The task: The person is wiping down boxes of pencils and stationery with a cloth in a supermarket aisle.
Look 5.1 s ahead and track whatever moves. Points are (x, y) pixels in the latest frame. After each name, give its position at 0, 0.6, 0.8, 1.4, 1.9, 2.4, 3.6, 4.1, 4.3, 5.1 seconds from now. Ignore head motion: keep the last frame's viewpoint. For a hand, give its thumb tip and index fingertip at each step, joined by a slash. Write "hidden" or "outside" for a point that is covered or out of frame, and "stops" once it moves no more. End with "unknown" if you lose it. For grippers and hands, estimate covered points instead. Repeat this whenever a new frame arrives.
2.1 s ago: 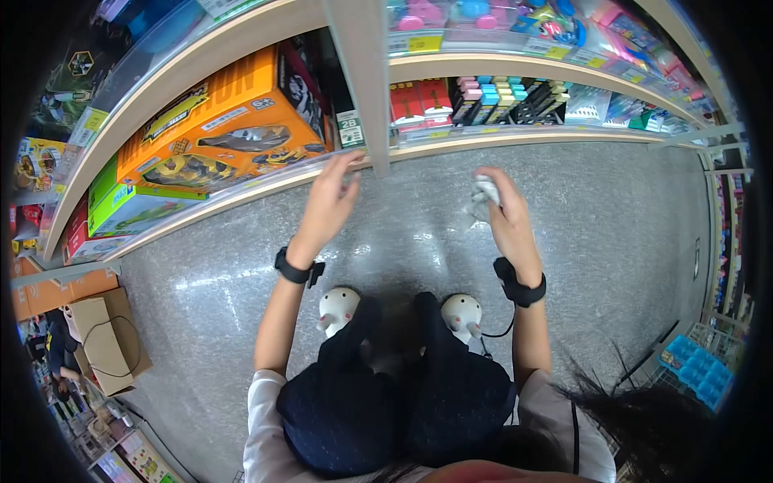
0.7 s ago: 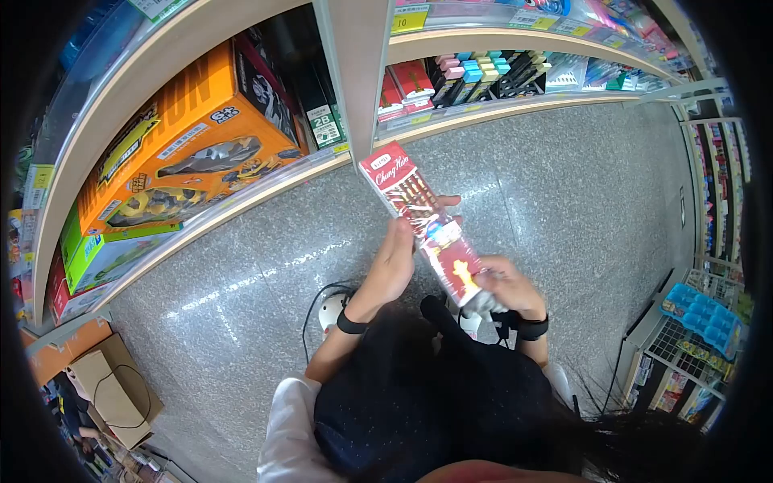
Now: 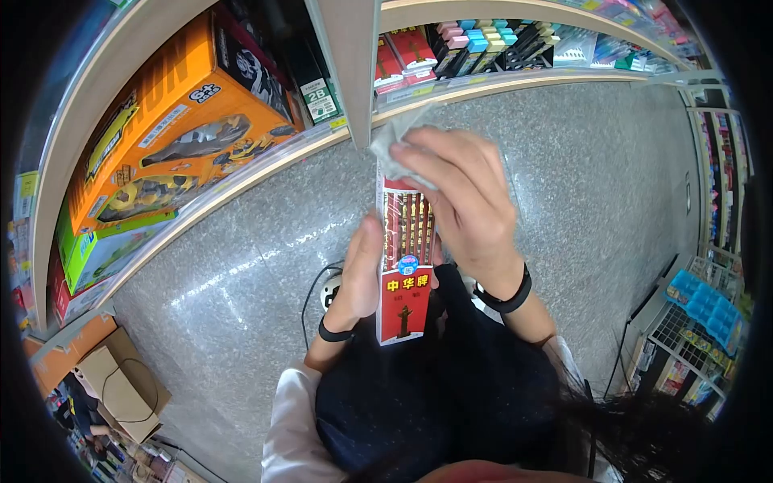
red Chung Hwa pencil box: (407, 242) (387, 240) (393, 248) (376, 233) (359, 225) (345, 215) (253, 256) (252, 254) (254, 251) (257, 251)
light grey cloth: (394, 145) (406, 191) (430, 190) (377, 233) (380, 218) (359, 285) (252, 243) (264, 253) (270, 210) (276, 279)
left hand: (356, 213)/(424, 215) (341, 203)/(401, 212) (368, 215)/(421, 216) (334, 201)/(383, 193) (307, 193)/(365, 184) (296, 189)/(348, 175) (226, 233)/(267, 199) (218, 232)/(261, 210) (215, 230)/(262, 208) (221, 231)/(266, 210)
right hand: (422, 179)/(412, 144) (406, 207)/(401, 191) (414, 201)/(411, 180) (393, 249)/(380, 241) (380, 244)/(373, 233) (378, 300)/(359, 298) (265, 266)/(240, 259) (279, 273)/(259, 265) (272, 223)/(250, 213) (294, 301)/(269, 293)

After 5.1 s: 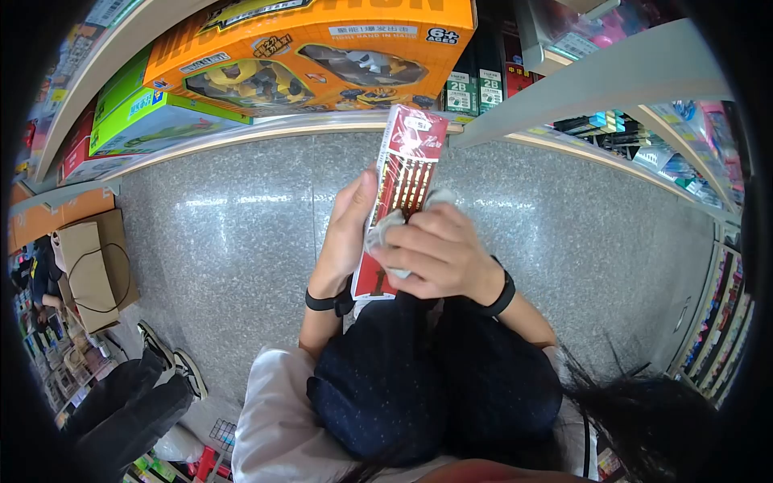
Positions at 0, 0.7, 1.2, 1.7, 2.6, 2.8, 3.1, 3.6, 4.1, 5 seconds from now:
red Chung Hwa pencil box: (399, 203) (405, 213) (380, 186) (383, 186) (392, 203) (368, 188) (368, 184) (385, 194) (407, 210) (396, 184)
light grey cloth: (390, 235) (442, 190) (377, 256) (400, 249) (418, 172) (382, 258) (382, 242) (461, 177) (415, 181) (382, 257)
left hand: (362, 165)/(406, 167) (374, 167)/(422, 187) (334, 151)/(388, 153) (330, 152)/(385, 145) (373, 170)/(395, 151) (352, 158)/(371, 135) (348, 146)/(367, 123) (367, 168)/(411, 149) (374, 178)/(415, 179) (345, 161)/(397, 156)
right hand: (393, 263)/(382, 247) (430, 194)/(434, 172) (385, 276)/(370, 271) (409, 279)/(402, 266) (416, 199)/(405, 184) (392, 276)/(377, 280) (388, 266)/(381, 260) (452, 189)/(460, 166) (416, 205)/(405, 198) (396, 274)/(379, 276)

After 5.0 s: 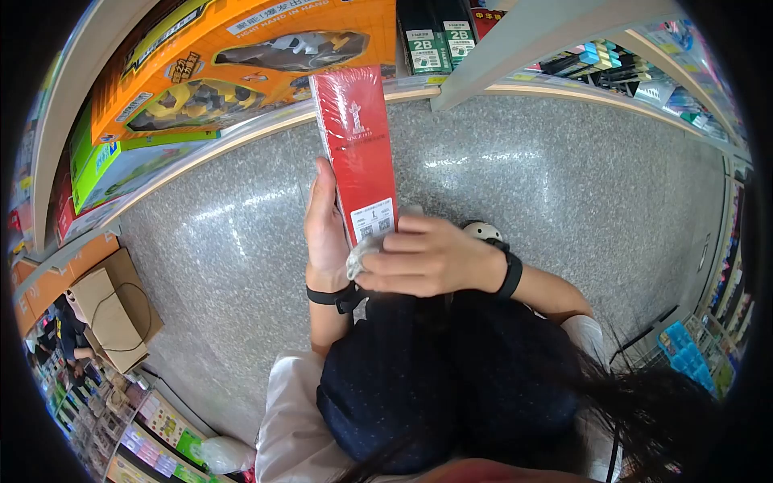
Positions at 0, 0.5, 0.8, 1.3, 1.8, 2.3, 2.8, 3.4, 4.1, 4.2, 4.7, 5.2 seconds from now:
red Chung Hwa pencil box: (364, 171) (350, 179) (360, 192) (390, 209) (359, 193) (388, 217) (396, 193) (307, 207) (381, 209) (385, 218) (406, 218) (543, 243)
light grey cloth: (366, 254) (394, 208) (413, 258) (395, 169) (425, 263) (423, 194) (495, 165) (438, 238) (449, 210) (478, 187) (439, 214) (563, 243)
left hand: (301, 161)/(359, 140) (294, 160)/(353, 132) (313, 163)/(355, 137) (360, 167)/(397, 140) (361, 187)/(345, 133) (410, 191)/(402, 171) (398, 188)/(396, 173) (273, 230)/(200, 171) (409, 196)/(378, 154) (401, 196)/(381, 165) (430, 226)/(411, 180) (500, 238)/(545, 210)
right hand: (385, 270)/(365, 276) (397, 244)/(386, 244) (425, 269)/(414, 270) (407, 196)/(392, 191) (460, 252)/(455, 246) (423, 211)/(425, 189) (464, 159)/(469, 139) (417, 202)/(409, 173) (416, 238)/(419, 185) (448, 192)/(454, 162) (429, 246)/(434, 232) (581, 214)/(543, 228)

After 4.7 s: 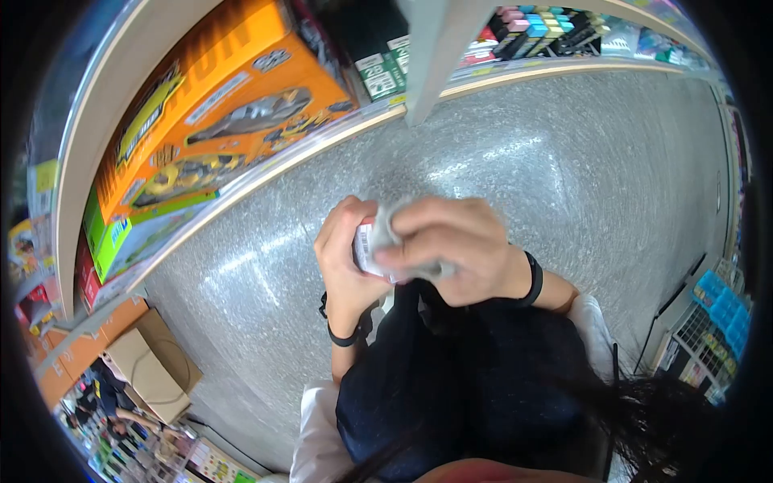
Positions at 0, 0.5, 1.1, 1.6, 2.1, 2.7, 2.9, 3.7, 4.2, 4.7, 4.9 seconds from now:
red Chung Hwa pencil box: (368, 245) (496, 242) (556, 140) (476, 66) (451, 56) (447, 43) (446, 39) stops
light grey cloth: (395, 235) (547, 229) (563, 228) (538, 140) (496, 123) (466, 99) (462, 97) (501, 81) (505, 80) (499, 72) (500, 64)
left hand: (404, 245)/(374, 207) (478, 240)/(512, 203) (532, 208)/(554, 204) (386, 89)/(389, 71) (443, 65)/(450, 36) (431, 59)/(426, 32) (435, 54)/(425, 26) (384, 60)/(380, 49) (504, 82)/(496, 39) (486, 89)/(484, 44) (483, 86)/(482, 43)
right hand: (396, 265)/(389, 253) (557, 196)/(524, 219) (564, 160)/(538, 143) (494, 78)/(484, 77) (491, 66)/(490, 62) (466, 62)/(457, 78) (462, 57)/(452, 71) (514, 52)/(509, 52) (512, 53)/(505, 39) (498, 47)/(501, 40) (498, 35)/(501, 35)

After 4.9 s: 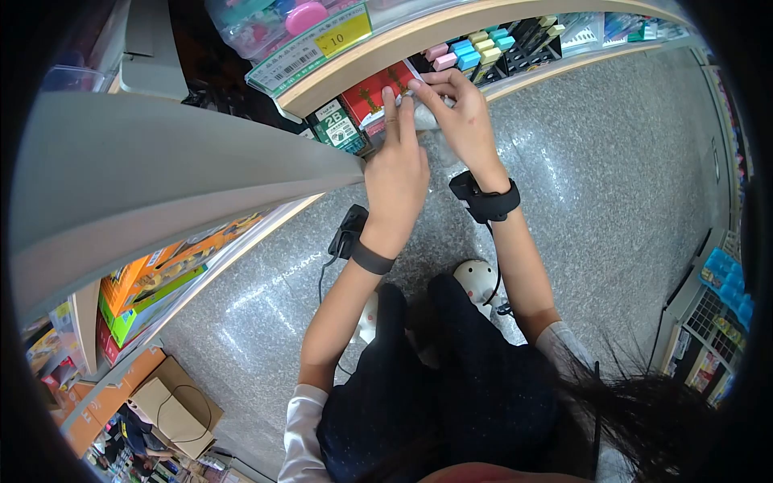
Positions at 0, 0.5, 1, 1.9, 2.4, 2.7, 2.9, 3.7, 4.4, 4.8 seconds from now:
red Chung Hwa pencil box: (397, 80) (412, 99) (435, 234) (393, 293) (384, 290) (378, 282) (370, 271) (390, 293) (395, 280) (383, 295)
light grey cloth: (426, 117) (463, 168) (519, 265) (375, 226) (386, 259) (382, 261) (405, 299) (369, 236) (492, 265) (391, 231)
left hand: (412, 146)/(402, 99) (424, 159)/(391, 107) (420, 205)/(427, 177) (354, 262)/(416, 259) (348, 264)/(388, 243) (348, 255)/(367, 218) (335, 250)/(357, 216) (354, 264)/(377, 223) (380, 253)/(388, 210) (361, 258)/(406, 244)
right hand: (417, 85)/(425, 79) (457, 130)/(453, 122) (508, 236)/(509, 222) (394, 251)/(373, 255) (396, 291)/(377, 297) (391, 294)/(372, 296) (410, 336)/(400, 347) (393, 246)/(363, 246) (494, 242)/(491, 223) (399, 236)/(382, 224)

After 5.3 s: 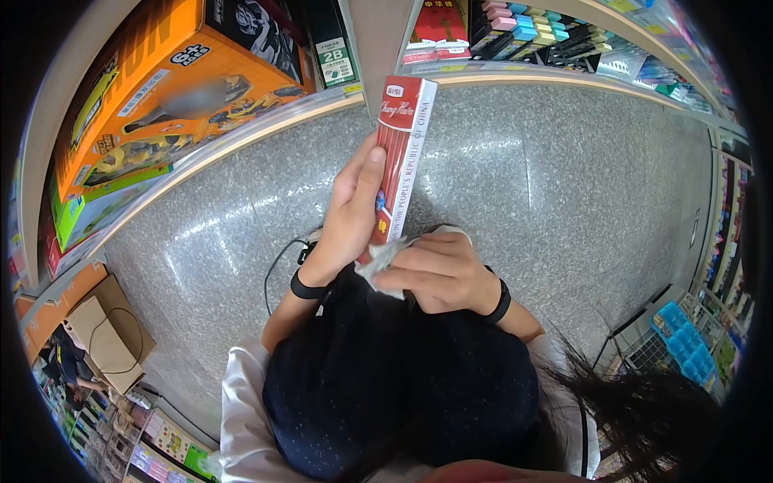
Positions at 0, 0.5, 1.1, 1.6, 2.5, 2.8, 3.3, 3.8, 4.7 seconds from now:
red Chung Hwa pencil box: (395, 179) (397, 198) (417, 205) (398, 193) (402, 182) (402, 190) (421, 205) (402, 206) (416, 194)
light grey cloth: (383, 263) (517, 187) (474, 121) (419, 175) (382, 266) (391, 274) (520, 137) (436, 162) (531, 204)
left hand: (377, 145)/(395, 125) (408, 192)/(426, 144) (388, 176)/(444, 207) (373, 156)/(426, 186) (372, 150)/(409, 169) (365, 157)/(415, 184) (391, 187)/(436, 171) (374, 171)/(419, 183) (438, 206)/(418, 176)
right hand: (402, 274)/(385, 275) (515, 180)/(525, 157) (460, 150)/(447, 129) (422, 197)/(412, 180) (406, 274)/(389, 273) (416, 284)/(392, 290) (505, 139)/(515, 114) (432, 189)/(419, 173) (511, 219)/(536, 189)

